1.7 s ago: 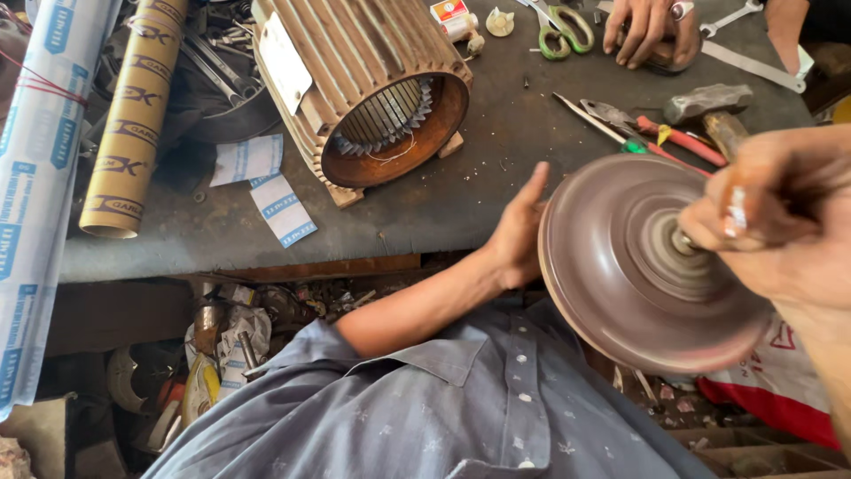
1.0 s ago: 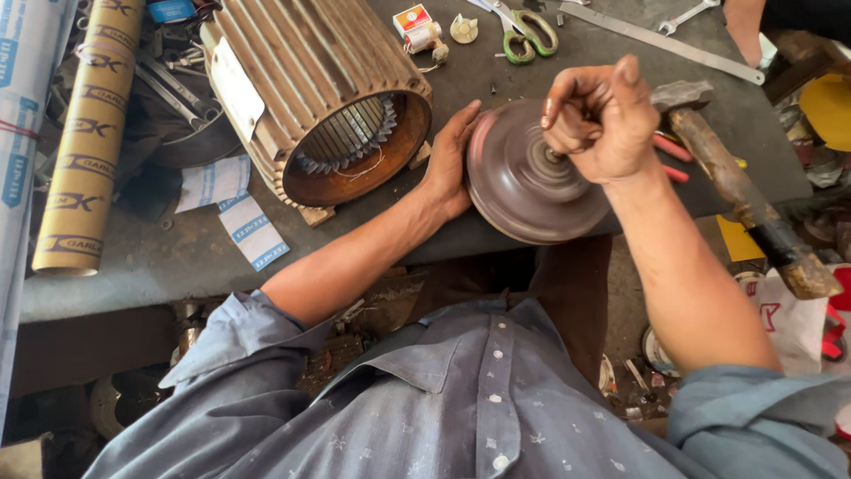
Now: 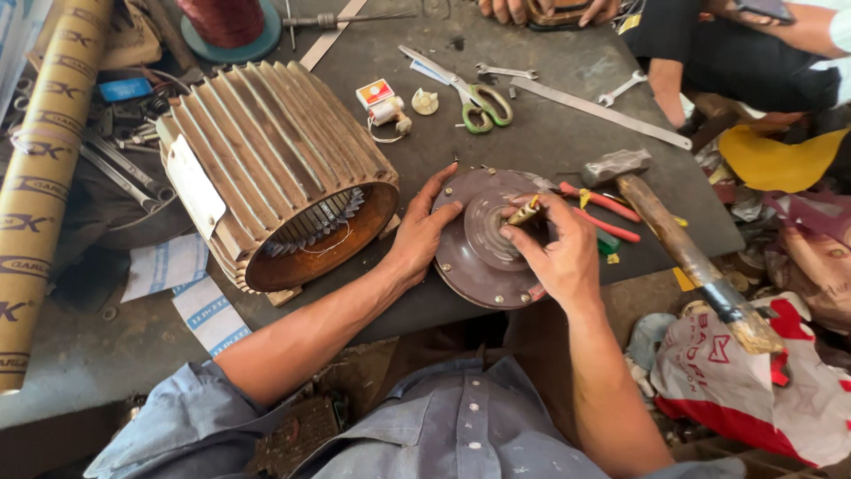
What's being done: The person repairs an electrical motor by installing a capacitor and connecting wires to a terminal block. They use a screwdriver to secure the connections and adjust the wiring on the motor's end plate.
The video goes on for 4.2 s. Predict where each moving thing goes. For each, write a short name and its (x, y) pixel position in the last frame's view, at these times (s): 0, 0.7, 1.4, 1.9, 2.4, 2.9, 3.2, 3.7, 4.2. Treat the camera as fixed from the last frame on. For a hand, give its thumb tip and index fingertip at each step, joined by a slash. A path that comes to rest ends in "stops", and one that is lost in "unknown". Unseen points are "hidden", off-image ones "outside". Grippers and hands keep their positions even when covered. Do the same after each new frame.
round brown ceiling fan motor: (495, 237) (481, 248) (487, 239) (486, 242) (487, 240) (488, 236) (489, 238) (490, 242) (491, 248)
white cylindrical capacitor with leads: (384, 110) (384, 110) (384, 110) (384, 110) (392, 93) (498, 134) (493, 140) (505, 143) (519, 153)
beige plastic capacitor holder with terminal block: (403, 125) (403, 125) (403, 125) (403, 125) (408, 107) (497, 111) (491, 132) (496, 154) (528, 153)
left hand: (456, 209)/(456, 169) (459, 209)/(456, 174) (448, 204)/(452, 179) (448, 205)/(452, 179) (453, 210)/(450, 177) (454, 215)/(445, 175) (456, 225)/(447, 177) (465, 237)/(465, 182) (465, 225)/(465, 172)
right hand: (505, 229)/(516, 203) (493, 235)/(512, 197) (574, 201)/(565, 195) (431, 134)/(413, 111) (416, 118)/(411, 95) (499, 121)/(492, 108) (494, 147)/(493, 127) (499, 167)/(498, 148) (521, 172)/(526, 136)

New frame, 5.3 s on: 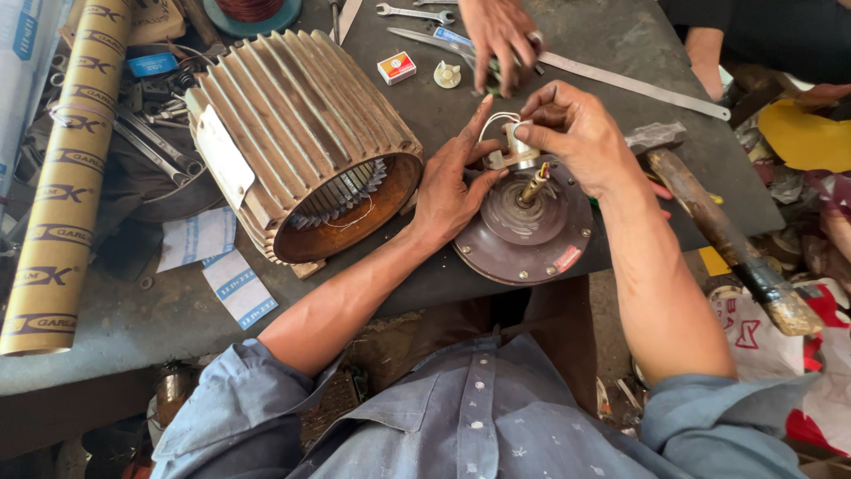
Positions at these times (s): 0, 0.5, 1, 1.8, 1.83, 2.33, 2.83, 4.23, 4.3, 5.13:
round brown ceiling fan motor: (523, 220) (517, 220) (521, 220) (518, 210) (516, 208) (514, 206) (517, 210) (548, 248) (548, 250) (542, 241)
white cylindrical capacitor with leads: (521, 141) (523, 146) (523, 151) (545, 104) stops
beige plastic capacitor holder with terminal block: (507, 160) (507, 164) (507, 165) (506, 157) (505, 156) (503, 154) (502, 165) (610, 273) (609, 275) (605, 265)
left hand: (507, 178)/(485, 98) (506, 182)/(491, 105) (509, 181)/(490, 103) (490, 158)/(471, 93) (490, 157)/(470, 93) (487, 154)/(468, 92) (481, 151)/(465, 95) (558, 202)/(560, 131) (558, 204)/(568, 130) (526, 178)/(516, 131)
right hand: (517, 133)/(522, 114) (522, 137)/(517, 106) (515, 138)/(508, 115) (486, 56)/(483, 49) (479, 53)/(475, 47) (444, 41)/(448, 35) unknown

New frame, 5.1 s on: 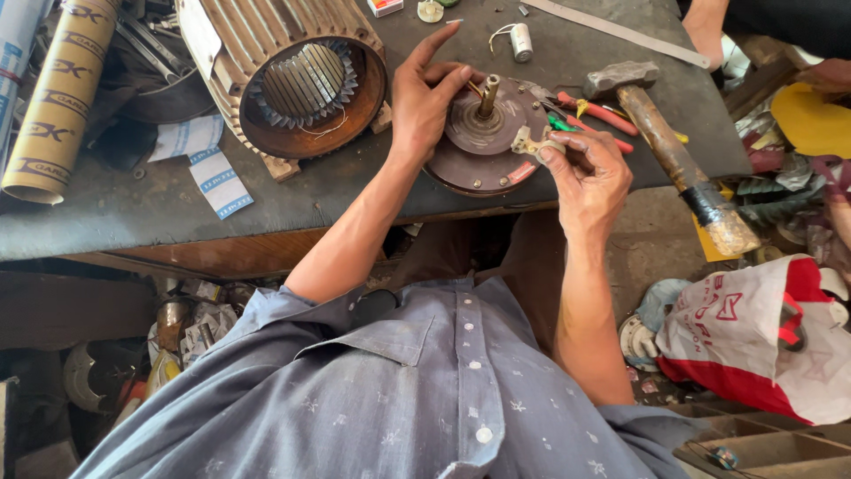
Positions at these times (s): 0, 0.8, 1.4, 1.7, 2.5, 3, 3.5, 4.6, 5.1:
round brown ceiling fan motor: (484, 136) (479, 142) (482, 137) (483, 134) (489, 122) (483, 95) (483, 78) stops
beige plastic capacitor holder with terminal block: (529, 144) (501, 106) (495, 100) (495, 98) (497, 90) (498, 76) (501, 67) stops
left hand: (468, 69)/(458, 21) (485, 109)/(488, 40) (486, 121)/(478, 43) (486, 120)/(476, 40) (487, 114)/(479, 34) (495, 108)/(486, 6) (499, 103)/(513, 5) (483, 101)/(505, 7) (483, 99)/(501, 9)
right hand: (544, 149)/(559, 136) (501, 111)/(510, 93) (505, 119)/(511, 106) (501, 118)/(506, 105) (501, 105)/(513, 96) (507, 97)/(516, 86) (507, 91)/(518, 83) (500, 94)/(509, 80) (502, 91)/(511, 78)

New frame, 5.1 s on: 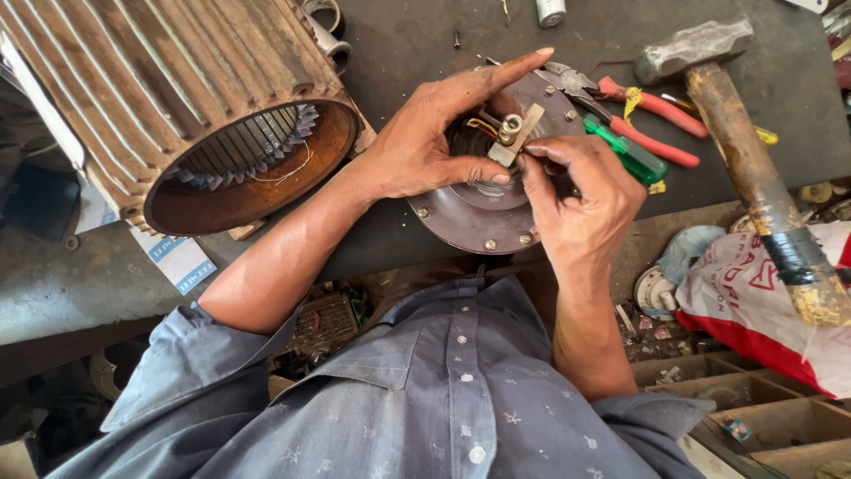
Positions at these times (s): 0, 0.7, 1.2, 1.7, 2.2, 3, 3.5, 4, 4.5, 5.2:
round brown ceiling fan motor: (492, 169) (493, 176) (491, 181) (483, 190) (478, 197) (477, 211) stops
beige plastic capacitor holder with terminal block: (517, 136) (513, 140) (512, 146) (507, 151) (502, 159) (496, 171) stops
yellow-handled screwdriver: (762, 134) (762, 134) (762, 134) (762, 134) (762, 134) (762, 149) (763, 163) (579, 221) (556, 216) (552, 214)
left hand: (500, 198)/(528, 57) (506, 198)/(527, 64) (503, 202)/(523, 71) (496, 206)/(519, 83) (490, 214)/(521, 84) (481, 218)/(511, 100) stops
right hand: (526, 157)/(541, 144) (523, 160)/(537, 148) (521, 167)/(534, 157) (514, 171)/(529, 163) (508, 178)/(523, 172) (755, 156)/(757, 127) (805, 213)/(791, 203) (575, 249)/(595, 235) (568, 236)/(573, 227) (546, 225)/(558, 209)

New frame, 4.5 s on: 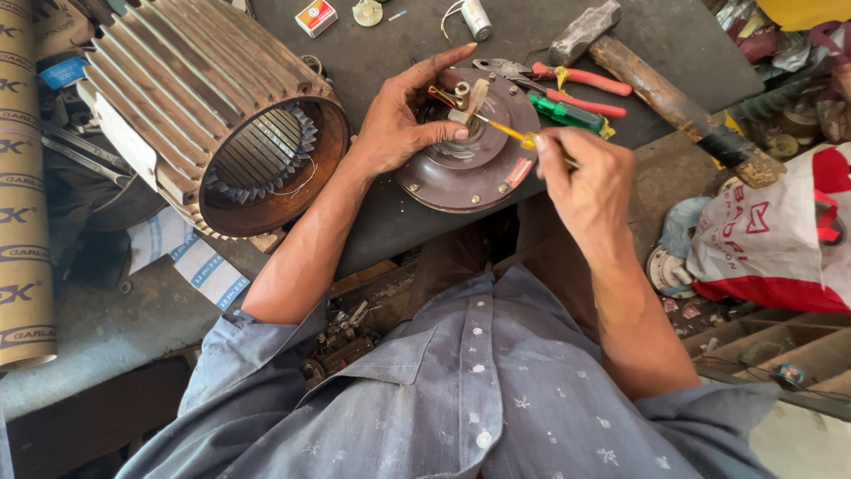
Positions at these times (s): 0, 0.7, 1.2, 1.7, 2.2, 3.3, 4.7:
white cylindrical capacitor with leads: (476, 19) (476, 19) (476, 19) (476, 19) (476, 19) outside (439, 112)
beige plastic capacitor holder with terminal block: (469, 102) (470, 100) (468, 100) (468, 99) (463, 99) (449, 109) (450, 105)
yellow-handled screwdriver: (529, 140) (521, 129) (533, 129) (511, 122) (543, 24) (502, 49) (502, 49)
left hand: (469, 144)/(467, 49) (468, 143)/(467, 48) (469, 142)/(466, 47) (469, 142)/(465, 41) (480, 139)/(441, 18) (451, 110)/(449, 47) (445, 98)/(448, 42)
right hand: (539, 140)/(541, 133) (517, 130)/(523, 116) (513, 137)/(519, 115) (512, 132)/(507, 116) (541, 34)/(540, 26) outside (453, 131)/(469, 110)

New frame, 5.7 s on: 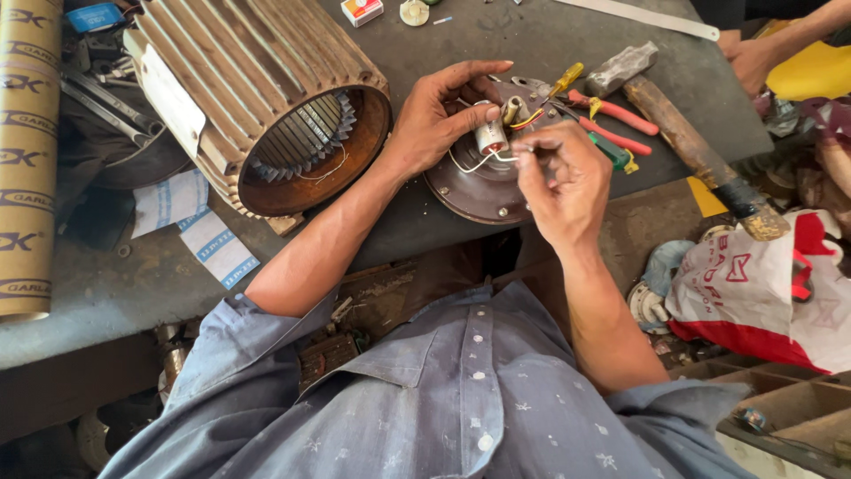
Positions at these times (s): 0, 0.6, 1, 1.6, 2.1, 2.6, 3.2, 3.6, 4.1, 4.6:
beige plastic capacitor holder with terminal block: (501, 122) (503, 118) hidden hidden hidden hidden hidden (529, 115) (525, 116) hidden
left hand: (499, 113)/(508, 65) (504, 126)/(503, 50) (515, 149)/(520, 64) (519, 147)/(529, 70) (519, 139)/(536, 62) (518, 136)/(529, 61) (526, 148)/(538, 59) (520, 142)/(518, 57) (507, 119)/(499, 38) (518, 129)/(501, 44)
right hand: (524, 154)/(523, 147) (552, 132)/(541, 128) (538, 133)/(540, 114) (535, 143)/(539, 141) (539, 141)/(548, 138) (524, 143)/(561, 122) (532, 136)/(568, 112) (528, 144)/(567, 110) (516, 166)/(541, 138) (527, 129)/(537, 115)

